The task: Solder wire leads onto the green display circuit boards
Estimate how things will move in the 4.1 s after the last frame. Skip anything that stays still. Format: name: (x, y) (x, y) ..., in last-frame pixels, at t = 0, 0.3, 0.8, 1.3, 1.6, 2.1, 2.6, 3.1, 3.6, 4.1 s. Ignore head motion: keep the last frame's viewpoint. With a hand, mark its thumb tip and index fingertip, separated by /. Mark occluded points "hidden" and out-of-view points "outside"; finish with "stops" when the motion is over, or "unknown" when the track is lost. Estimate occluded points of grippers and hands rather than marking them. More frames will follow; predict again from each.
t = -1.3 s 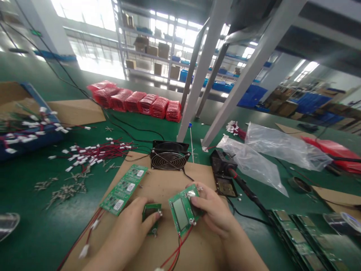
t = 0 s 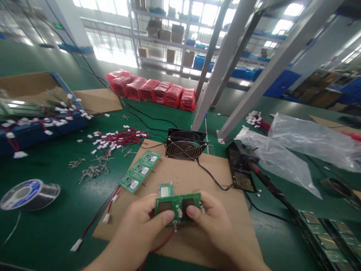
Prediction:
green display board with red lead: (166, 209) (164, 216) (158, 211) (165, 212) stops
green display board with red lead: (190, 205) (188, 214) (194, 208) (193, 201) (189, 202) stops
green display board with red lead: (131, 183) (131, 183) (131, 183) (131, 183) (135, 183) (104, 186) (130, 177) (125, 175) (126, 183) (134, 185)
green display board with red lead: (141, 170) (141, 170) (141, 170) (141, 170) (142, 170) (130, 175) (150, 172) (143, 173) (145, 177) (150, 177)
green display board with red lead: (151, 159) (151, 159) (151, 159) (151, 159) (150, 158) (153, 166) (171, 165) (162, 173) (164, 170) (168, 168)
left hand: (174, 211)/(179, 211) (178, 213)/(185, 204) (163, 200)/(167, 203) (141, 188)/(140, 198) (138, 187)/(136, 168) (109, 171)/(123, 166) (138, 173)/(143, 162) (134, 170)/(137, 165) (132, 177)/(143, 173) (136, 182)/(138, 170)
right hand: (186, 207)/(184, 209) (187, 215)/(179, 210) (191, 204)/(193, 191) (200, 192)/(196, 181) (194, 180)/(189, 175) (154, 169)/(162, 150) (161, 163)/(162, 164) (156, 169)/(156, 174) (153, 166)/(155, 166) (160, 162)/(160, 164)

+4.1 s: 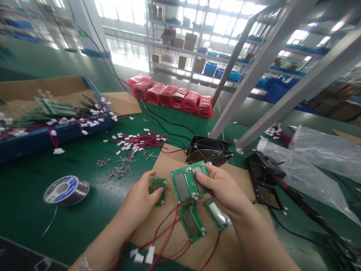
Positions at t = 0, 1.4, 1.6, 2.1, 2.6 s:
green display board with red lead: (159, 190) (157, 199) stops
green display board with red lead: (182, 186) (126, 191) (155, 200) (160, 203) (162, 203)
green display board with red lead: (200, 178) (207, 178) (200, 192) (187, 214) (190, 223)
left hand: (162, 188)/(161, 175) (147, 188)/(141, 176) (157, 195)/(148, 186) (166, 229)/(149, 225) (171, 255)/(167, 231)
right hand: (195, 172)/(192, 173) (202, 178)/(199, 178) (195, 196)/(198, 176) (190, 225)/(184, 206) (218, 217)/(219, 209)

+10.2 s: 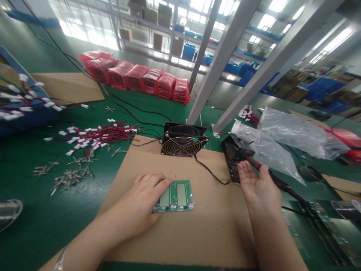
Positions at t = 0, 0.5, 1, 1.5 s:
green three-display circuit board panel: (171, 196) (169, 190) (168, 187) (170, 194)
black and red soldering iron: (274, 178) (312, 204) (312, 185) (284, 190)
left hand: (157, 207)/(174, 183) (162, 204)/(166, 173) (160, 201)/(166, 171) (161, 207)/(171, 178)
right hand: (265, 167)/(254, 162) (310, 203)/(319, 195) (307, 194)/(338, 190) (276, 191)/(293, 181)

